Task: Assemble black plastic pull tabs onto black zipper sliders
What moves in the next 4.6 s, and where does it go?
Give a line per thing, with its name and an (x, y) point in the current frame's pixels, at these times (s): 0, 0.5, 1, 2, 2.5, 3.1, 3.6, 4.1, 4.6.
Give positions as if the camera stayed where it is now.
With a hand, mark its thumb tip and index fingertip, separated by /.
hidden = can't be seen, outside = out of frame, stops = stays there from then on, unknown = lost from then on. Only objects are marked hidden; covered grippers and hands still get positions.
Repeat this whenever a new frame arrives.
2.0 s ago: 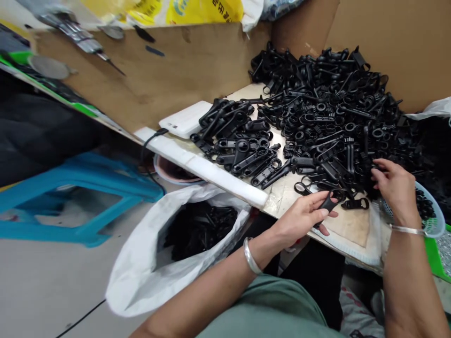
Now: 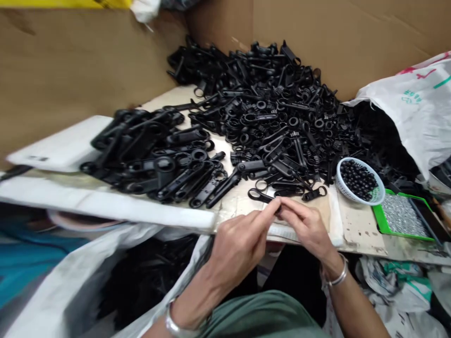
black plastic pull tab with ring: hidden hidden hidden (294, 172) (297, 183) (285, 206) (136, 141) hidden hidden
small black ribbed slider: hidden hidden hidden (322, 176) (303, 177) (287, 202) hidden hidden hidden
small black ribbed slider: hidden hidden hidden hidden hidden hidden hidden (319, 168) (332, 192)
left hand: (262, 218)/(276, 198) (186, 162)/(201, 156) (248, 178)/(258, 173) (297, 180)/(306, 163) (297, 196)/(307, 177) (281, 214)/(291, 198) (138, 149)/(144, 133) (282, 165)/(286, 169) (302, 157)/(306, 153)
right hand: (282, 208)/(274, 197) (334, 162)/(334, 161) (318, 160)/(316, 157) (317, 181)/(320, 166) (301, 184)/(301, 170) (287, 203)/(283, 200) (315, 168)/(314, 158) (315, 174)/(317, 163) (334, 197)/(329, 185)

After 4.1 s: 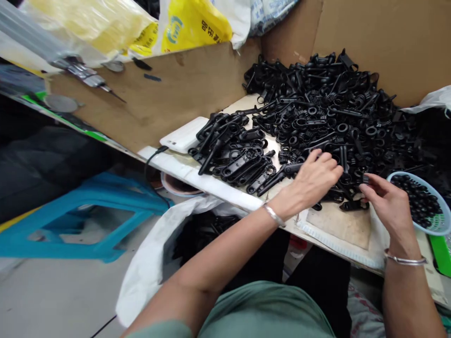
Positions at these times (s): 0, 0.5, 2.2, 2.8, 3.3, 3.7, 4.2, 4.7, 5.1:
black plastic pull tab with ring: hidden hidden (328, 213) (239, 155) hidden hidden hidden hidden hidden
small black ribbed slider: (366, 179) (379, 207) (334, 211) (244, 154) hidden hidden hidden hidden hidden
black plastic pull tab with ring: (354, 205) (354, 205) hidden (350, 205) (357, 208) (326, 206) (316, 207) (317, 213) (319, 209)
small black ribbed slider: hidden hidden hidden hidden hidden hidden hidden (339, 203) (323, 203)
left hand: (329, 170)/(331, 174) (350, 165)/(354, 161) (334, 228)/(337, 208) (242, 163)/(243, 141) (262, 149)/(263, 146) (343, 203)/(341, 201) (329, 213)/(329, 196) (331, 224)/(334, 201) (325, 223)/(334, 205)
right hand: (360, 184)/(363, 173) (381, 213)/(376, 199) (336, 222)/(335, 205) (345, 211)/(343, 202) (353, 212)/(355, 204) (353, 215)/(342, 200) (356, 172)/(353, 165) (341, 215)/(343, 195) (322, 211)/(321, 197)

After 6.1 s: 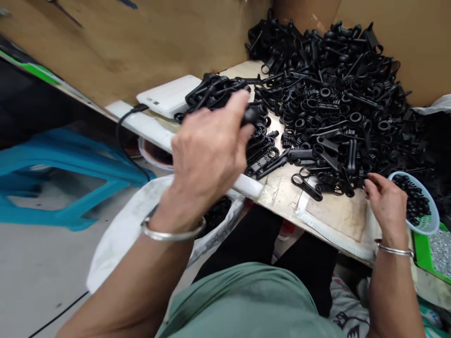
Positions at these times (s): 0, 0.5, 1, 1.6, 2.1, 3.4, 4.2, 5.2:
black plastic pull tab with ring: (307, 187) (307, 187) (305, 193) (323, 212) (317, 203) (322, 212) (294, 194) hidden
small black ribbed slider: hidden hidden (348, 213) (337, 211) (328, 208) (327, 209) (299, 191) hidden
left hand: (254, 129)/(249, 97) (267, 136)/(272, 128) (300, 193)/(300, 195) (320, 216)/(335, 207) (335, 214)/(336, 204) (324, 229)/(331, 204) (293, 199)/(299, 175) (338, 206)/(341, 205)
right hand: (365, 178)/(364, 172) (368, 183)/(366, 177) (346, 214)/(344, 205) (335, 215)/(335, 202) (332, 211)/(329, 202) (326, 221)/(332, 206) (327, 207)/(320, 195) (347, 212)/(337, 202)

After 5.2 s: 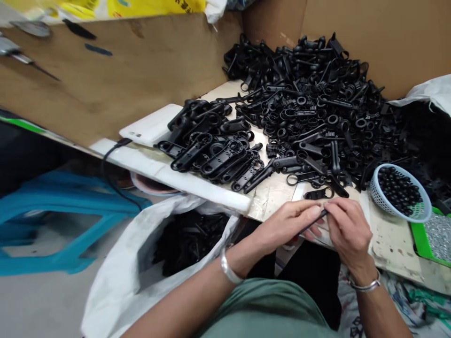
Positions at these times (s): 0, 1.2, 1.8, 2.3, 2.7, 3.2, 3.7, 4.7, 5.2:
black plastic pull tab with ring: (314, 221) (306, 211) (311, 216) (313, 213) (312, 218) (320, 229) (218, 132) hidden hidden
small black ribbed slider: hidden (350, 199) (350, 218) (320, 208) (319, 211) (324, 226) hidden hidden hidden
black plastic pull tab with ring: hidden hidden (334, 193) (334, 193) (334, 193) (334, 193) (336, 194) (317, 204) (312, 204)
left hand: (320, 209)/(326, 206) (317, 216)/(315, 201) (322, 224)/(321, 203) (321, 228)/(330, 202) (313, 230)/(328, 210) (317, 236)/(324, 221) (220, 144)/(225, 128) (324, 205)/(327, 200) (320, 214)/(318, 200)
right hand: (335, 212)/(323, 204) (354, 203)/(348, 192) (347, 221)/(344, 209) (321, 214)/(322, 203) (318, 220)/(318, 208) (322, 225)/(315, 216) (340, 200)/(340, 191) (335, 206)/(331, 202) (343, 196)/(342, 194)

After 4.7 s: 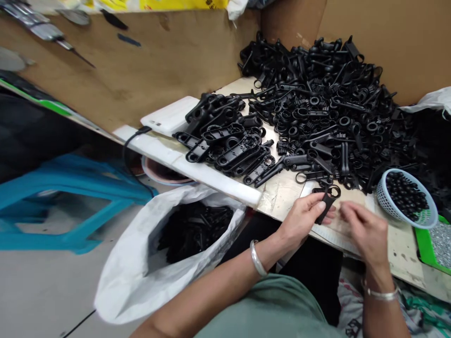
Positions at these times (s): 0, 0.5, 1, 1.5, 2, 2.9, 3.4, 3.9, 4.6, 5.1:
black plastic pull tab with ring: (326, 203) (321, 202) (325, 205) (326, 209) (328, 210) (254, 146) hidden hidden hidden hidden
small black ribbed slider: hidden (351, 201) (352, 214) (342, 206) (335, 202) (258, 144) hidden hidden hidden hidden
black plastic pull tab with ring: (324, 192) (324, 192) (324, 192) (324, 192) (324, 192) (324, 192) (324, 192) (329, 190) (331, 204) (328, 211)
small black ribbed slider: hidden hidden (344, 195) (344, 195) (344, 195) (344, 195) (349, 205) (355, 214) (344, 198) (332, 206)
left hand: (335, 204)/(336, 200) (330, 212)/(327, 199) (332, 224)/(332, 200) (334, 228)/(341, 200) (327, 227)/(342, 200) (252, 154)/(254, 128) (265, 135)/(270, 130) (324, 198)/(324, 199) (338, 223)/(346, 187) (330, 222)/(342, 203)
right hand: (343, 206)/(339, 202) (351, 197)/(350, 195) (357, 214)/(346, 208) (345, 214)/(346, 202) (335, 211)/(336, 198) (352, 203)/(353, 192) (354, 209)/(349, 200) (352, 217)/(350, 209) (344, 205)/(346, 189) (333, 213)/(329, 197)

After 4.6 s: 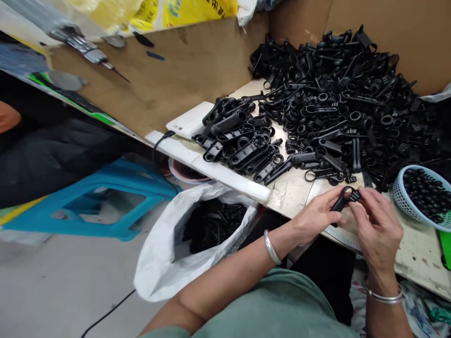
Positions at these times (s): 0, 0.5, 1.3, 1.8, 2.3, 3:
black plastic pull tab with ring: (340, 202) (337, 209) (258, 141) hidden hidden hidden
small black ribbed slider: (354, 195) (342, 204) (263, 138) hidden hidden hidden
small black ribbed slider: (350, 178) (350, 178) (350, 179) (355, 185) (370, 201) (361, 197)
left hand: (348, 222)/(357, 185) (340, 220)/(352, 201) (258, 149)/(256, 126) (262, 115)/(265, 97) (365, 156)/(359, 160) (344, 149)/(347, 135)
right hand: (355, 203)/(357, 186) (342, 211)/(338, 195) (353, 183)/(352, 177) (358, 189)/(354, 184) (365, 204)/(363, 193) (357, 203)/(357, 193)

